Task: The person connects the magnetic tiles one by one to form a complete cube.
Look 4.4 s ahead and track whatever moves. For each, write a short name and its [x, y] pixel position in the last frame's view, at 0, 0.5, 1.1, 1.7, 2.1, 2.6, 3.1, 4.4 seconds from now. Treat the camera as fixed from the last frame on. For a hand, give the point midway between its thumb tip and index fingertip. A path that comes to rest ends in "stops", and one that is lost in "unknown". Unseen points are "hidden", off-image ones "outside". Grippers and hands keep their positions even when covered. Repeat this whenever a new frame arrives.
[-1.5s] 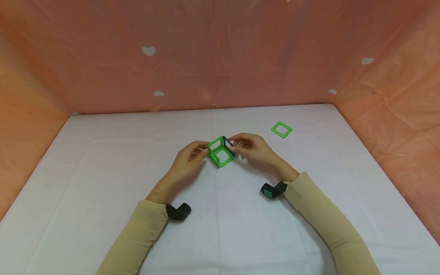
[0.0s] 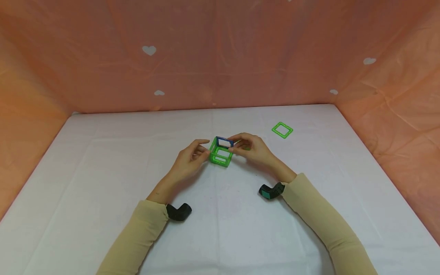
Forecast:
right hand: [228, 146] [226, 145] [226, 144] [231, 139] [237, 137] [238, 141] [239, 144] [236, 141]

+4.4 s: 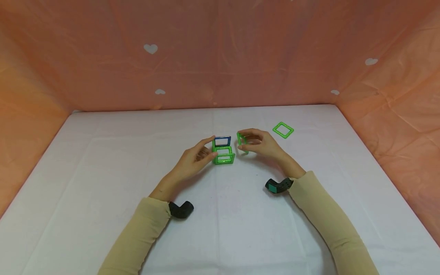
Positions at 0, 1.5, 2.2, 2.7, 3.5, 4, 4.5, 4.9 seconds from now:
green square magnetic tile: [243, 143] [233, 149] stops
right hand: [237, 140] [230, 145] [230, 144] [230, 145] [249, 129] [259, 127] [267, 127] [273, 126]

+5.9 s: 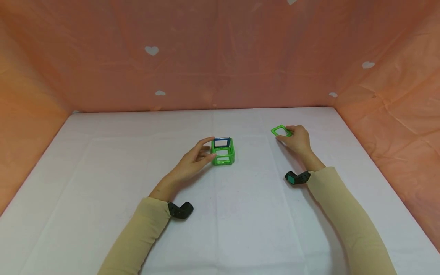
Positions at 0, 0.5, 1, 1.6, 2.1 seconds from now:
green square magnetic tile: [282, 132] [278, 135] [267, 135] [256, 134] [251, 134]
right hand: [280, 132] [275, 134] [266, 134] [255, 135] [249, 135]

